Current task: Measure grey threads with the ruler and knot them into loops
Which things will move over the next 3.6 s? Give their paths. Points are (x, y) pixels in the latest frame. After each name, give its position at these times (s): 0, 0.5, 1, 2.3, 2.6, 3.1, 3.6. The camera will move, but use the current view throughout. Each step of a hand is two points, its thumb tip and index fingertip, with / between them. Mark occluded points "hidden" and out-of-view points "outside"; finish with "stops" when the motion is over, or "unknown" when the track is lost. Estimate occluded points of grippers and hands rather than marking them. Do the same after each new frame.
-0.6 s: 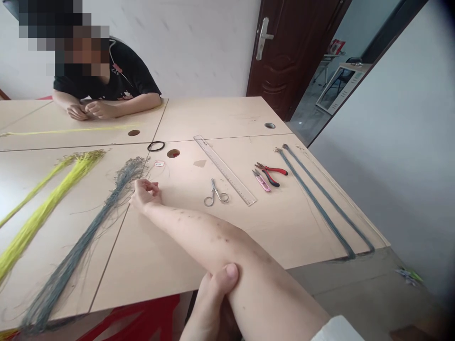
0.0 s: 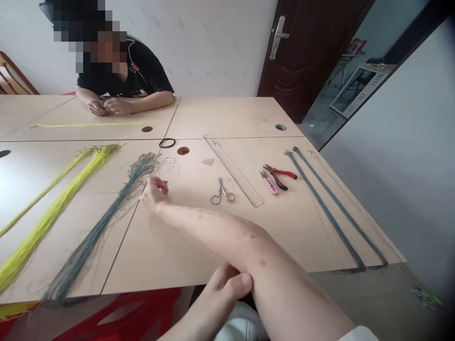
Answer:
single grey thread: (166, 183) (155, 204) (170, 201) (171, 206) (168, 204) stops
left hand: (252, 278)/(266, 271) (142, 222)/(148, 224) (164, 204)/(170, 200) (167, 205)/(171, 208) (165, 205)/(169, 210) (165, 204)/(168, 210) (162, 204)/(167, 214)
right hand: (151, 200)/(154, 196) (153, 208)/(155, 204) (167, 198)/(172, 191) (170, 203)/(174, 200) (169, 203)/(170, 201) (168, 206)/(170, 205) (166, 205)/(169, 206)

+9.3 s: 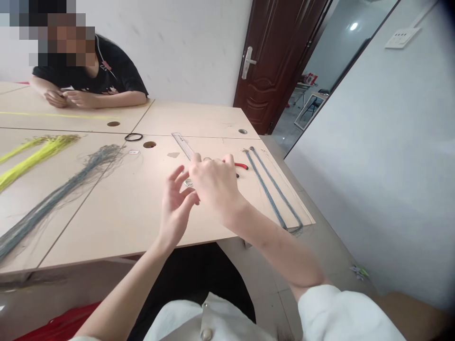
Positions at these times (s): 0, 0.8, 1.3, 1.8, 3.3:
single grey thread: (192, 188) (185, 255) (198, 171) (199, 179) (198, 183)
right hand: (203, 170)/(200, 171) (188, 175)/(189, 173) (204, 172)/(205, 175) (201, 178)/(200, 183) (201, 182)/(198, 187)

